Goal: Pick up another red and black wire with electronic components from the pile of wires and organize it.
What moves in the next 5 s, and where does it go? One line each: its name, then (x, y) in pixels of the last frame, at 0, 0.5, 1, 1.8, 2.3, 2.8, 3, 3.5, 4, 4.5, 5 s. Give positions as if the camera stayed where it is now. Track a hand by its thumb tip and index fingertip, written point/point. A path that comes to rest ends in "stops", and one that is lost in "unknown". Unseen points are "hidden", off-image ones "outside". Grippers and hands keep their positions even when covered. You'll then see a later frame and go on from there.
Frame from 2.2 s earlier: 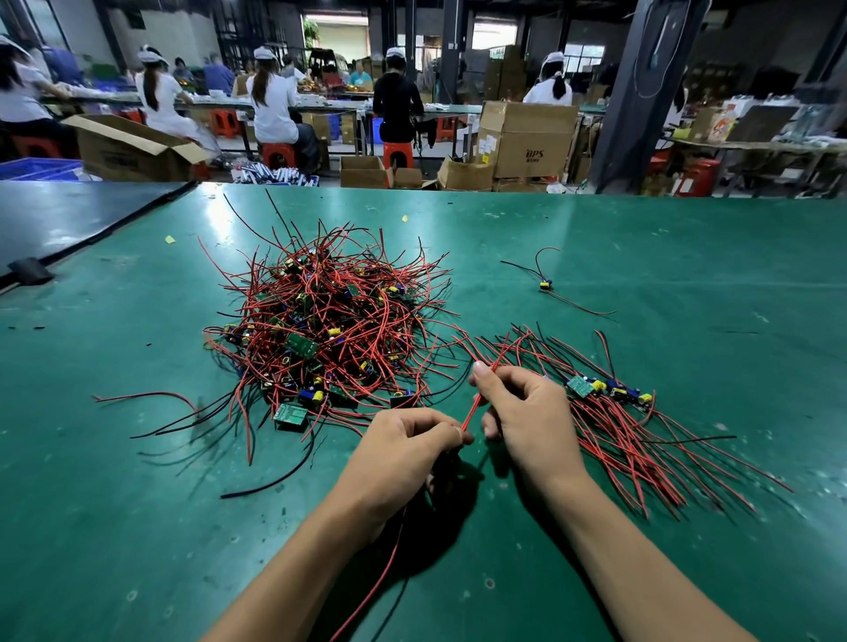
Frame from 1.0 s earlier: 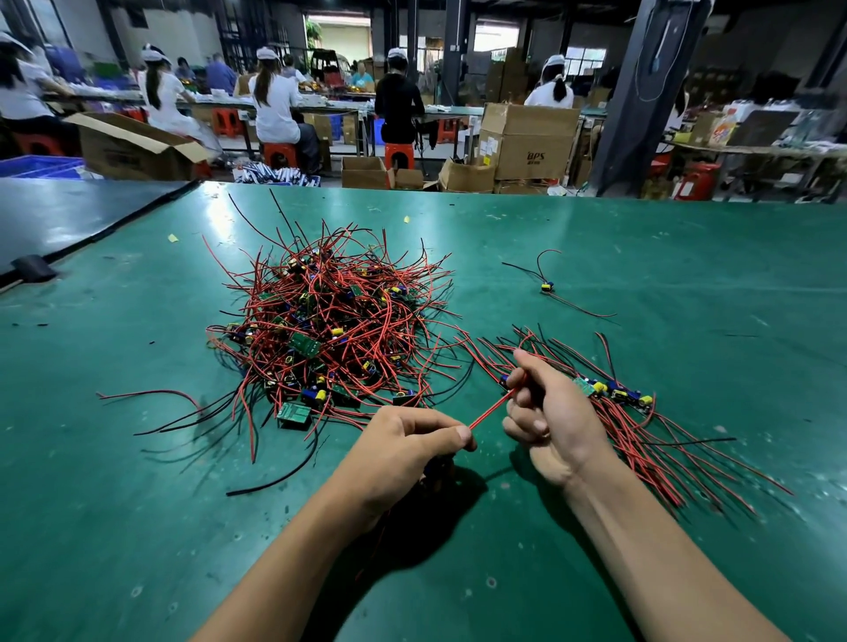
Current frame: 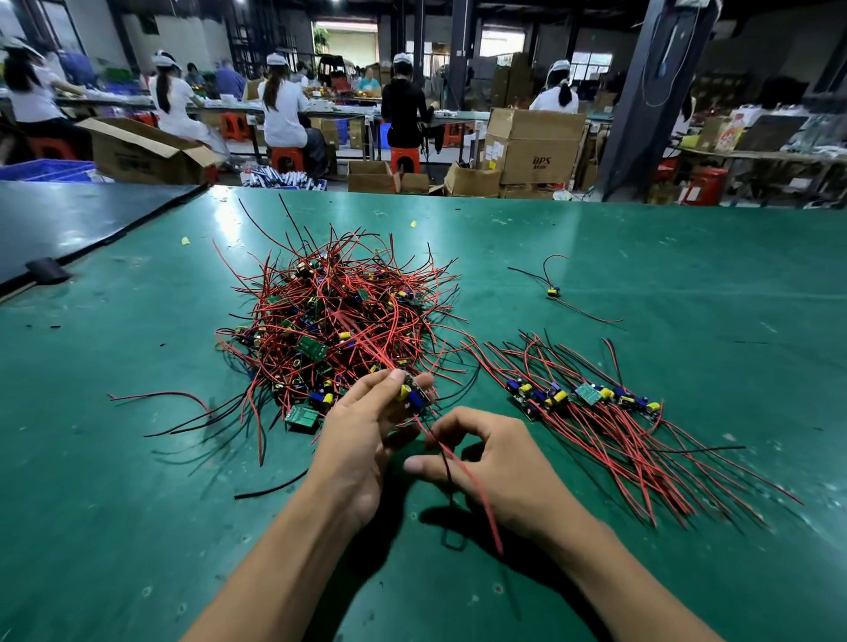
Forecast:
red and black wire with small circuit board: (412, 397) (448, 367) (454, 409) (465, 448) (459, 462) (457, 473) (459, 474) (455, 476) (456, 482) (453, 489) (450, 493)
left hand: (407, 370)/(407, 369) (434, 396)/(434, 368) (442, 381)/(449, 392) (489, 460)/(476, 434) (470, 430)/(477, 441) (478, 445)/(484, 452) (483, 450)/(488, 456) (481, 435)/(483, 462) (487, 443)/(476, 461) (490, 457)/(477, 476) (485, 467)/(476, 483)
right hand: (405, 468)/(427, 453) (479, 376)/(461, 391) (480, 371)/(472, 388) (459, 385)/(466, 416) (455, 404)/(445, 417) (462, 388)/(473, 414) (484, 367)/(484, 400) (484, 368)/(475, 405) (480, 379)/(499, 407) (526, 354)/(528, 385) (509, 365)/(522, 388)

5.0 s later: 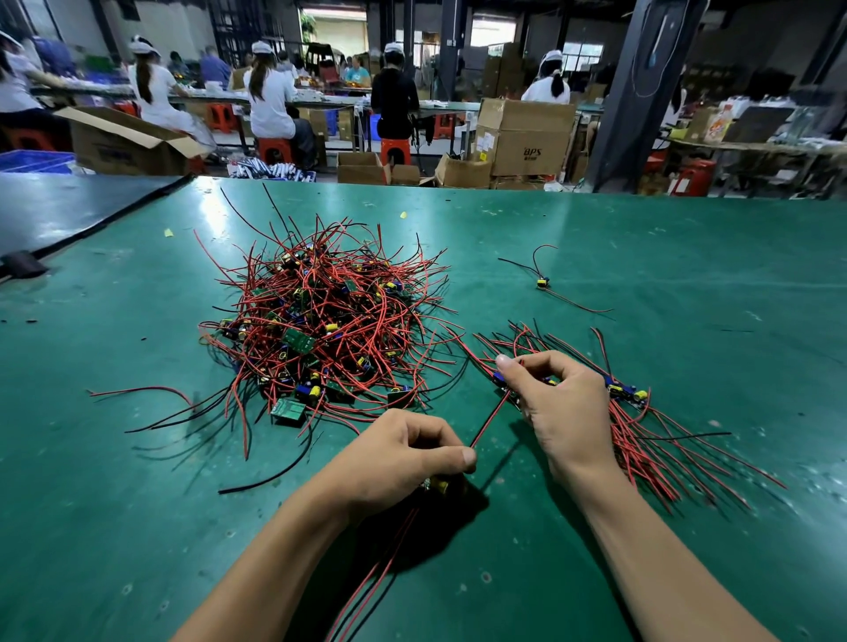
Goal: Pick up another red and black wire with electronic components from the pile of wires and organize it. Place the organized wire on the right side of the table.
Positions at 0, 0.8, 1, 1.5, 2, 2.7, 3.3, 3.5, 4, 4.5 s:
red and black wire with small circuit board: (438, 484) (437, 470) (438, 451) (426, 396) (514, 377) (507, 376) stops
red and black wire with small circuit board: (400, 394) (400, 394) (400, 394) (400, 394) (400, 394) (404, 390) (439, 399) (475, 366) (447, 386) (437, 414)
left hand: (474, 458)/(464, 474) (470, 434)/(471, 456) (436, 377)/(460, 418) (369, 343)/(422, 351) (390, 388)/(389, 359) (401, 389)/(402, 378) (430, 419)/(438, 399) (432, 413)/(438, 396) (407, 378)/(416, 356) (435, 407)/(436, 394)
right hand: (498, 356)/(511, 378) (519, 325)/(493, 367) (533, 320)/(495, 359) (416, 409)/(435, 382) (509, 377)/(520, 348) (456, 395)/(455, 404) (443, 386)/(439, 385) (483, 366)/(473, 353) (450, 385)/(450, 383) (437, 398)/(441, 395)

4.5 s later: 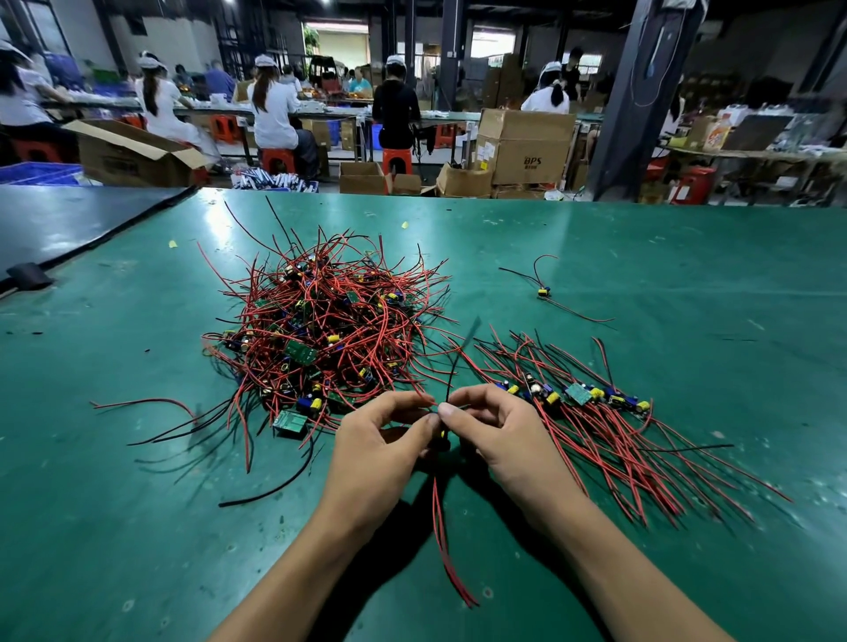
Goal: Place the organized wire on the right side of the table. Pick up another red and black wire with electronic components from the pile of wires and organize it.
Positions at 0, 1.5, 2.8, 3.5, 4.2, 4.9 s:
red and black wire with small circuit board: (438, 426) (436, 448) (430, 470) (428, 474) stops
left hand: (436, 419)/(437, 406) (452, 422)/(462, 438) (456, 438)/(463, 451) (453, 430)/(458, 452) (465, 441)/(471, 462) (458, 444)/(463, 464)
right hand: (438, 410)/(442, 407) (444, 395)/(440, 415) (488, 376)/(475, 378) (475, 395)/(465, 397) (513, 360)/(513, 380) (511, 358)/(512, 375)

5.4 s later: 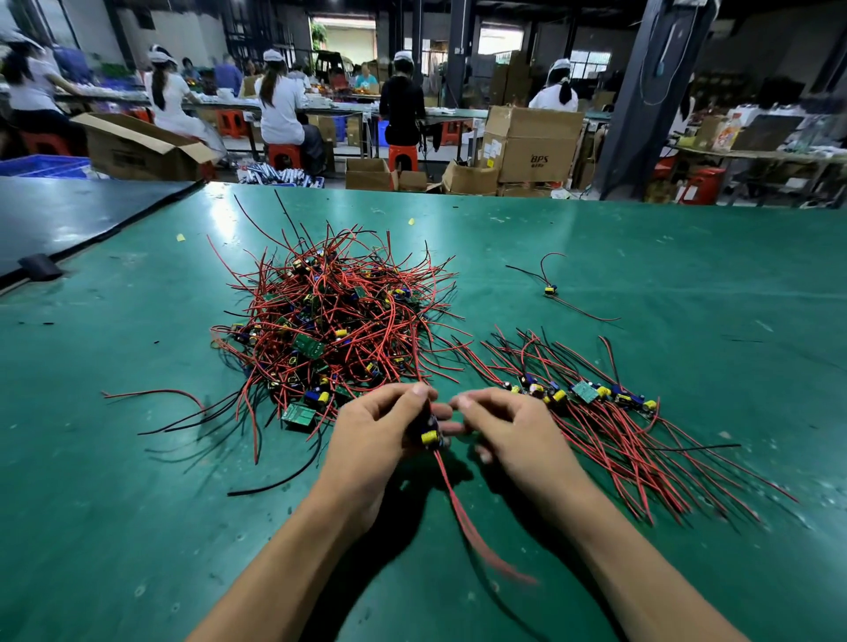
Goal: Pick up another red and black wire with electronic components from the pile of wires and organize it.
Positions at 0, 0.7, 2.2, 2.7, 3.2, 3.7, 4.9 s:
red and black wire with small circuit board: (429, 432) (447, 393) (449, 472) (460, 482) (452, 475) (447, 472) (439, 430)
left hand: (421, 386)/(436, 396) (443, 416)/(451, 370) (467, 445)/(462, 450) (476, 453)/(472, 460) (463, 441)/(459, 453) (462, 444)/(456, 449) (406, 364)/(449, 403)
right hand: (455, 405)/(446, 411) (471, 369)/(466, 397) (463, 400)/(464, 392) (498, 368)/(505, 376) (445, 413)/(452, 425) (489, 369)/(496, 391) (529, 339)/(485, 367)

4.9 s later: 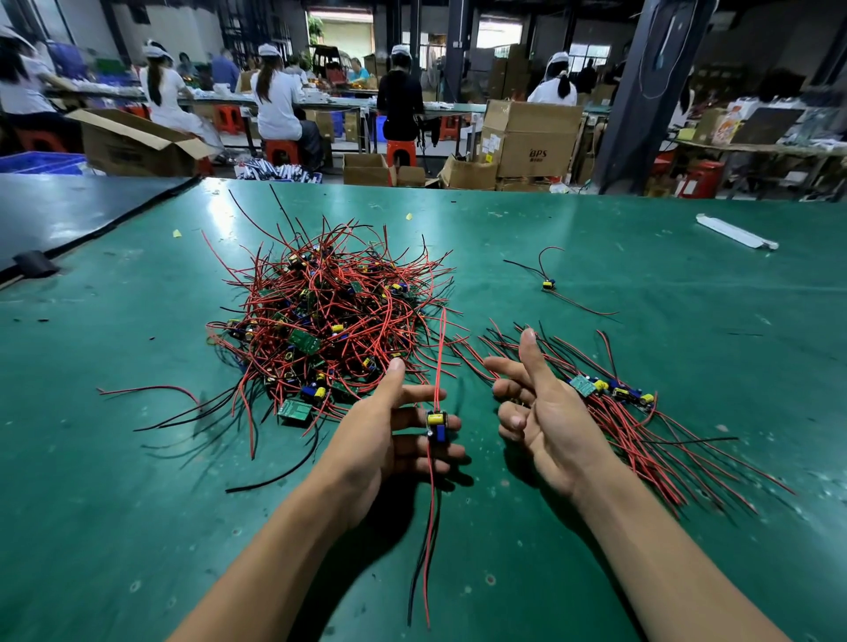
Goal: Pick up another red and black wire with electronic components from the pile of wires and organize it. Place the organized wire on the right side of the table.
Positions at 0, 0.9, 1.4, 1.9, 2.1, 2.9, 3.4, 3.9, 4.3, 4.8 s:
red and black wire with small circuit board: (437, 425) hidden hidden hidden hidden (512, 381) stops
red and black wire with small circuit board: hidden (374, 407) (436, 412) (468, 413) (479, 409) (479, 425) (509, 364) (459, 406) (460, 413) (454, 438)
red and black wire with blue and yellow component: (314, 392) (314, 392) (331, 401) hidden hidden hidden (317, 461) stops
left hand: (402, 359)/(446, 398) (384, 405)/(384, 383) (442, 391)/(449, 394) (458, 410)/(459, 397) (453, 432)/(438, 404) (398, 390)/(397, 362) (429, 358)/(428, 398) (469, 410)/(471, 409) (471, 416)/(472, 427) (448, 424)/(464, 431)
right hand: (526, 333)/(482, 362) (459, 409)/(461, 388) (442, 433)/(444, 395) (486, 366)/(461, 376) (522, 348)/(492, 363) (441, 433)/(444, 409) (513, 356)/(508, 340) (459, 387)/(451, 382) (462, 384)/(447, 384) (453, 393)/(434, 402)

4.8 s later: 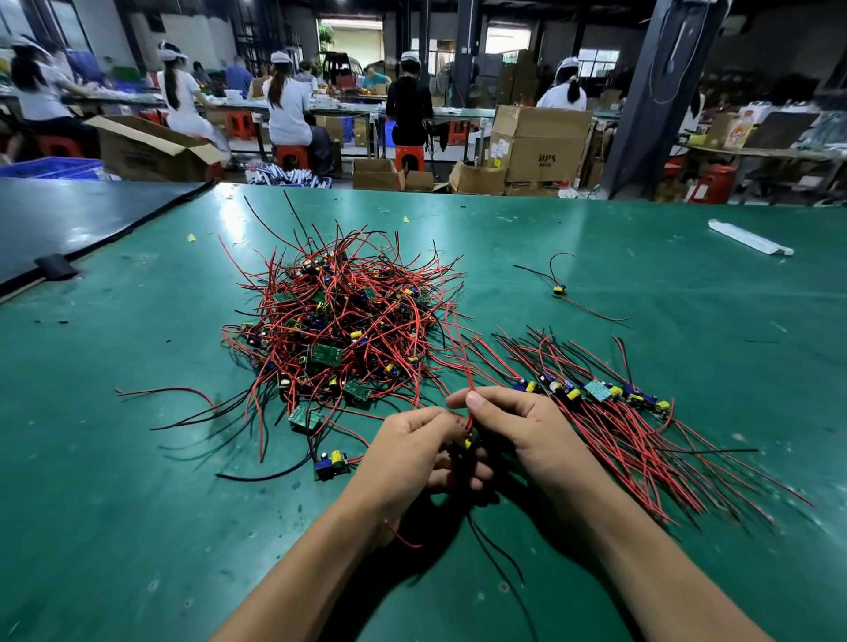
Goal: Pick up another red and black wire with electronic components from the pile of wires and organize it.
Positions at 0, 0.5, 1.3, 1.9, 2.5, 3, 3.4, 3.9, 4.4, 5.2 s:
red and black wire with small circuit board: (466, 443) (465, 458) (467, 476) (469, 481) (447, 417) (459, 377) (473, 407) (472, 429) (483, 441) (476, 459)
left hand: (460, 430)/(476, 437) (469, 425)/(481, 440) (478, 428)/(473, 457) (487, 437)/(484, 462) (450, 383)/(458, 389) (462, 394)/(449, 376) (456, 397)/(472, 413) (470, 421)/(463, 416) (479, 427)/(480, 431) (477, 436)/(486, 438)
right hand: (466, 398)/(446, 407) (466, 406)/(460, 408) (472, 397)/(480, 417) (542, 353)/(530, 382) (443, 437)/(439, 430) (470, 370)/(453, 393) (479, 397)/(487, 413) (465, 404)/(467, 413) (462, 402)/(470, 421) (460, 407)/(465, 412)

